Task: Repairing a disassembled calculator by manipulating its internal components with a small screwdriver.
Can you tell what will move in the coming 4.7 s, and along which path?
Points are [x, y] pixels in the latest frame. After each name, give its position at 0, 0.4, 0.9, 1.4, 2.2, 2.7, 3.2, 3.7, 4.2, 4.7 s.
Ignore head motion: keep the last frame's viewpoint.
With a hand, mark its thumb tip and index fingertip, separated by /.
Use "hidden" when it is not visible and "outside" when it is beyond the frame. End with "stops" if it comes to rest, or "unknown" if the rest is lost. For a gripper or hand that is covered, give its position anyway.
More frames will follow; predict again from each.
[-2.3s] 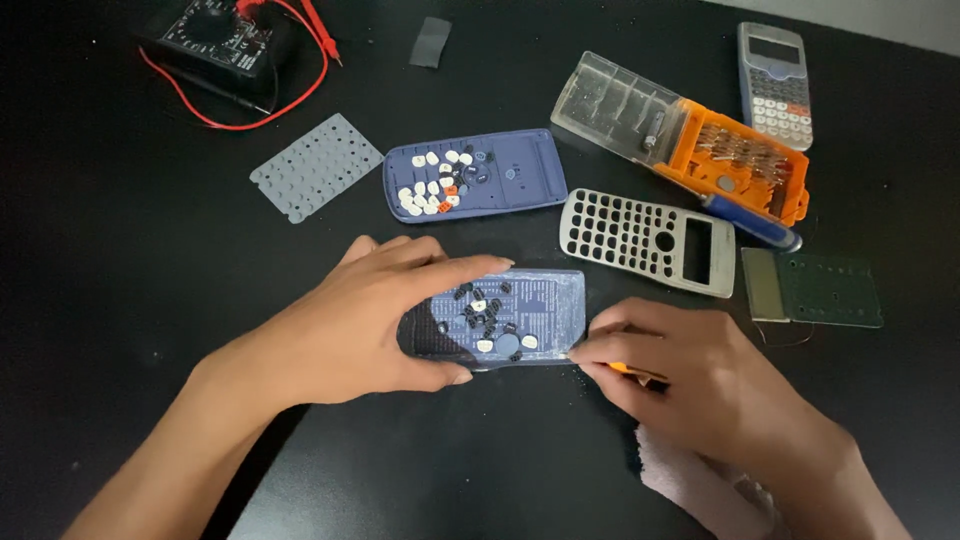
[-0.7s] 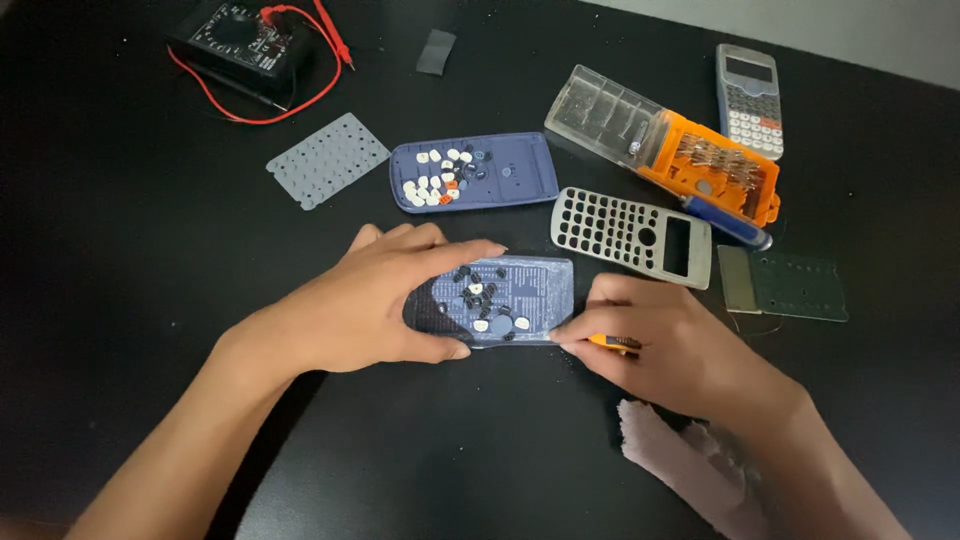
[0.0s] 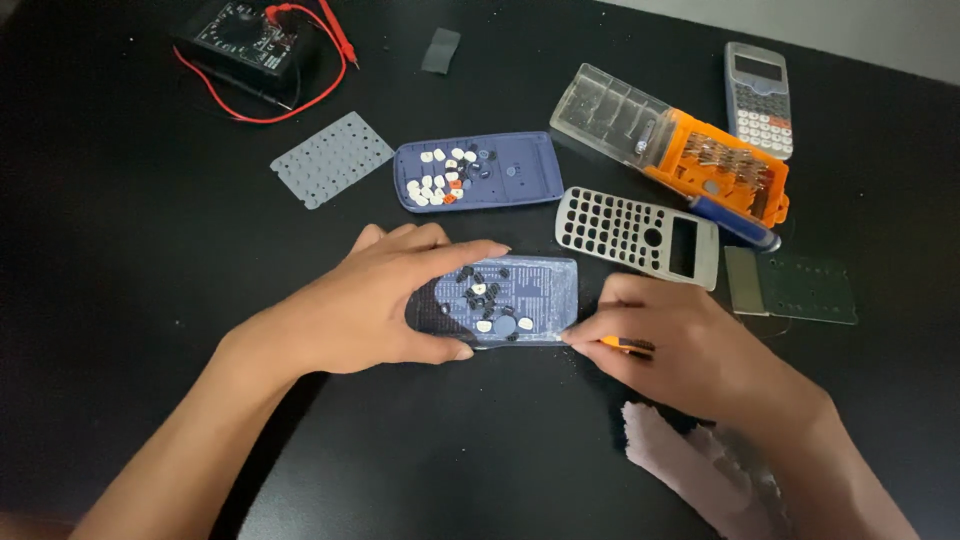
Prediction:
small orange and black screwdriver: [612, 342] [616, 339] [599, 340] [592, 342] [595, 341] [583, 338] [585, 338] [589, 338] [599, 332] [634, 320]
left hand: [464, 354]/[505, 253] [464, 357]/[501, 256] [462, 356]/[501, 253] [465, 356]/[504, 252] [466, 357]/[502, 253] [463, 360]/[503, 257] [464, 356]/[500, 254] [465, 357]/[502, 254] [469, 365]/[497, 254] [475, 360]/[480, 241]
right hand: [589, 346]/[567, 344] [588, 349]/[570, 345] [569, 347]/[553, 340] [565, 346]/[548, 339] [568, 349]/[553, 338] [554, 350]/[545, 343] [558, 345]/[556, 347] [561, 345]/[562, 350] [568, 337]/[573, 343] [602, 324]/[602, 324]

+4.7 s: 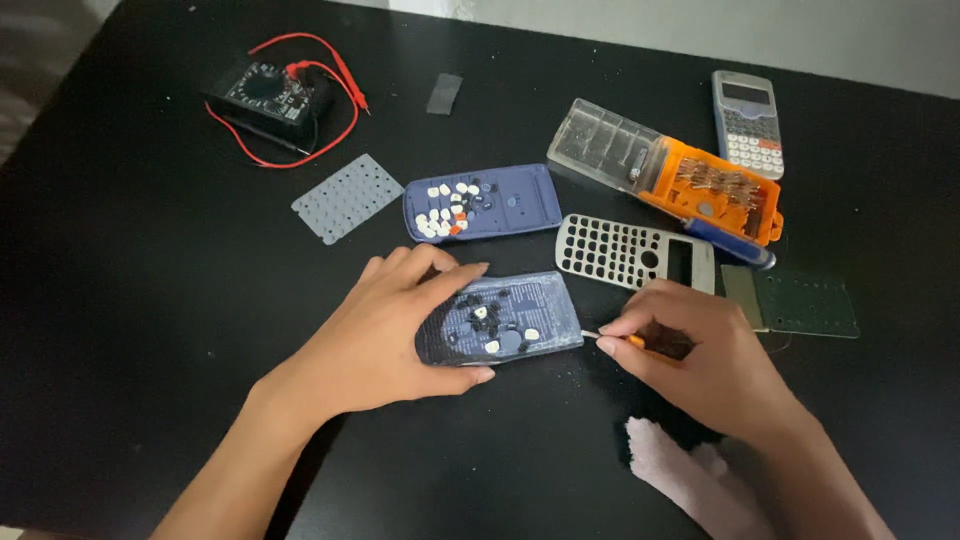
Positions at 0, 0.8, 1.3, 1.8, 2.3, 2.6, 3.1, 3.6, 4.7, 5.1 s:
translucent blue calculator cover holding loose keys: [498, 320] [471, 299] [496, 302] [507, 322] [518, 326] stops
small orange and black screwdriver: [636, 342] [674, 326] [653, 333] [636, 324] [516, 366] [503, 385] hidden hidden hidden hidden
left hand: [484, 383]/[487, 271] [458, 358]/[456, 252] [484, 365]/[484, 254] [449, 387]/[460, 278] [478, 408]/[478, 296] [478, 404]/[472, 301] [473, 411]/[474, 295] [472, 409]/[470, 295] [475, 411]/[467, 299] [476, 411]/[465, 303]
right hand: [605, 346]/[605, 346] [646, 329]/[644, 321] [631, 333]/[618, 324] [616, 338]/[602, 301] [502, 374]/[482, 347] [489, 394]/[470, 367] [490, 397]/[474, 379] [478, 407]/[471, 381] [482, 388]/[468, 361] [477, 380]/[466, 355]

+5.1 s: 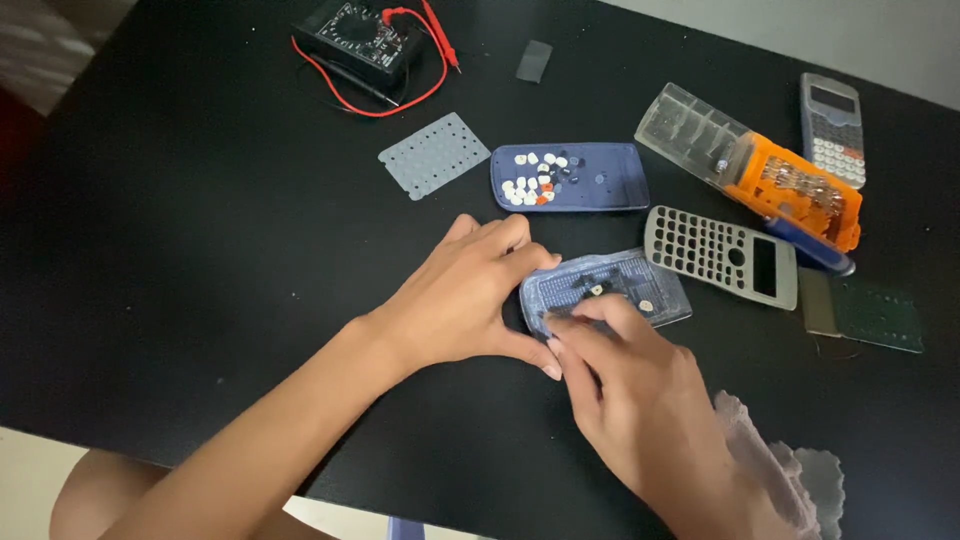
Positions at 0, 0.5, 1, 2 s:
small orange and black screwdriver: hidden hidden [598, 349] [861, 344]
left hand: [554, 379]/[548, 270] [554, 375]/[548, 270] [553, 375]/[550, 262] [747, 484]/[759, 413]
right hand: [560, 347]/[549, 322] [558, 349]/[544, 316] [581, 353]/[559, 323] [891, 327]/[834, 334]

